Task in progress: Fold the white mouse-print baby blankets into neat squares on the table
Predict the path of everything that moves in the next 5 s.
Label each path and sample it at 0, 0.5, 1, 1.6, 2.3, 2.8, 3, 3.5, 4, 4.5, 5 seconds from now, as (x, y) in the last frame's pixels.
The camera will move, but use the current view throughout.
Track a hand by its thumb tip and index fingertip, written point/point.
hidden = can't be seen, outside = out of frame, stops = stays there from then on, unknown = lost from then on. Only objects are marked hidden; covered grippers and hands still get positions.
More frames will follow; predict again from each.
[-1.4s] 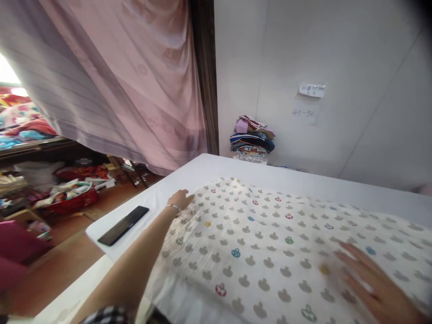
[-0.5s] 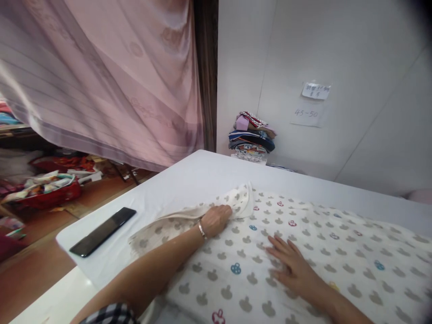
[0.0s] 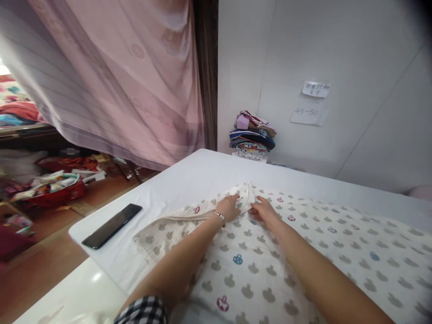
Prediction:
white mouse-print baby blanket: (283, 257) (273, 255) (273, 251) (274, 253) (274, 250) (272, 244) (272, 245) stops
left hand: (239, 211)/(239, 198) (232, 211)/(240, 198) (237, 197)/(237, 195) (247, 203)/(248, 202) (230, 198)/(240, 189) (208, 181)/(216, 171) (210, 183)/(218, 174) (199, 180)/(203, 170) (198, 179)/(203, 170) (197, 179)/(202, 170) (197, 180)/(204, 173)
right hand: (250, 204)/(252, 197) (248, 204)/(252, 194) (246, 207)/(244, 202) (248, 204)/(248, 202) (247, 206)/(246, 193) (262, 195)/(259, 195) (261, 196)/(259, 198) (267, 199)/(262, 200) (267, 203)/(263, 201) (267, 204)/(264, 203) (271, 197)/(271, 200)

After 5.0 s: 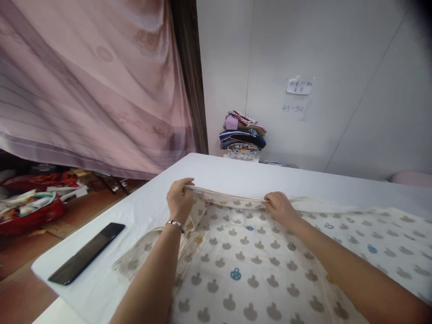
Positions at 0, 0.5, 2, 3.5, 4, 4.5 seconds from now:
white mouse-print baby blanket: (270, 257) (270, 259) (317, 300) (315, 297) (324, 305) (324, 313)
left hand: (185, 190)/(193, 181) (193, 177)/(195, 179) (242, 272)/(248, 258) (240, 261)/(244, 247) (236, 227)/(239, 218) (252, 226)/(257, 217)
right hand: (266, 199)/(267, 203) (268, 196)/(270, 198) (377, 261)/(360, 252) (377, 293)/(360, 282) (397, 268)/(380, 259) (360, 268)/(346, 263)

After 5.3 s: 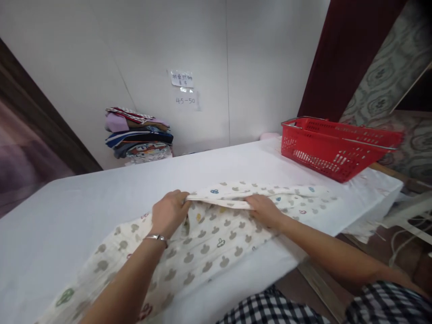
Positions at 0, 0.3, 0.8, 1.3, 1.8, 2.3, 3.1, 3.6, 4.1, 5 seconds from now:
white mouse-print baby blanket: (206, 229) (203, 232) (198, 235) (200, 236) (199, 235) (198, 236) (200, 237) (213, 227) (219, 214) (221, 206)
left hand: (190, 201)/(192, 199) (166, 196)/(168, 196) (157, 203)/(159, 203) (159, 203)/(159, 202) (159, 203)/(159, 203) (159, 204)/(160, 202) (162, 207)/(168, 203) (160, 210)/(162, 212) (168, 180)/(167, 182) (132, 177)/(132, 184)
right hand: (248, 208)/(240, 202) (268, 213)/(266, 207) (272, 220)/(266, 214) (276, 235)/(269, 226) (273, 223)/(268, 225) (275, 241)/(269, 229) (288, 180)/(284, 176) (285, 151)/(284, 148) (253, 138)/(254, 144) unknown

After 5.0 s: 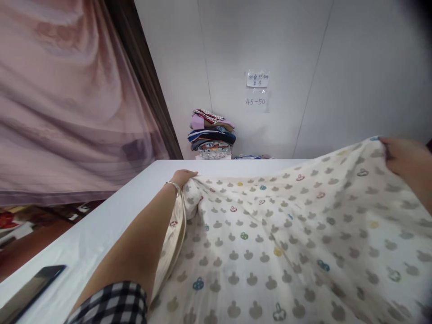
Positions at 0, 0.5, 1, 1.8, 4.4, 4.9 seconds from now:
white mouse-print baby blanket: (280, 238) (279, 243) (270, 264) (253, 285) outside (313, 176)
left hand: (200, 173)/(198, 178) (197, 189)/(192, 188) (172, 212)/(166, 214) (238, 303)/(243, 270) (164, 202)/(179, 197) unknown

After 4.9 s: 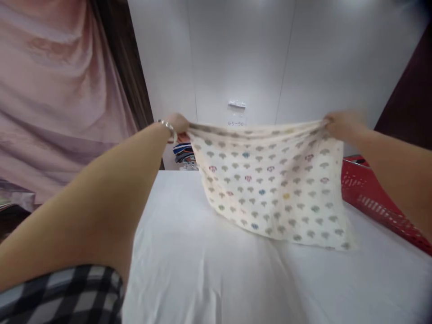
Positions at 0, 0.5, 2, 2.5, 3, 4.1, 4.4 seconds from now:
white mouse-print baby blanket: (270, 180) (232, 161) (230, 231) (228, 231) (230, 231) (232, 226) (234, 221)
right hand: (327, 130)/(325, 132) (307, 168)/(299, 168) (320, 274)/(306, 264) (322, 280)/(308, 273) (290, 211)/(286, 212) (262, 186)/(260, 186) (277, 178)/(277, 177)

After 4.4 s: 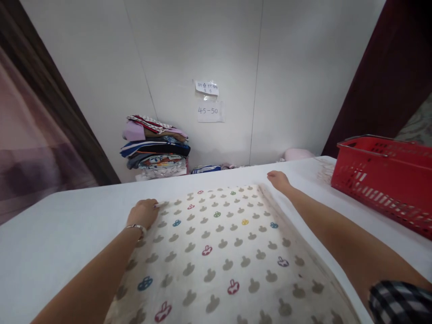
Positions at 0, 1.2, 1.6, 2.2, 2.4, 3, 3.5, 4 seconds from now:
white mouse-print baby blanket: (219, 252) (219, 254) (218, 249) (218, 255) (216, 253) (212, 255) (212, 255) (207, 257)
left hand: (156, 207)/(157, 207) (148, 203)/(147, 203) (160, 194)/(159, 195) (172, 201)/(168, 199) (170, 189)/(166, 190) (186, 221)/(181, 209) (130, 313)/(142, 289) outside
right hand: (268, 177)/(267, 175) (256, 182)/(255, 182) (255, 179)/(255, 179) (238, 187)/(240, 185) (238, 180)/(241, 183) (225, 210)/(222, 200) (316, 233)/(312, 222) (336, 296)/(324, 267)

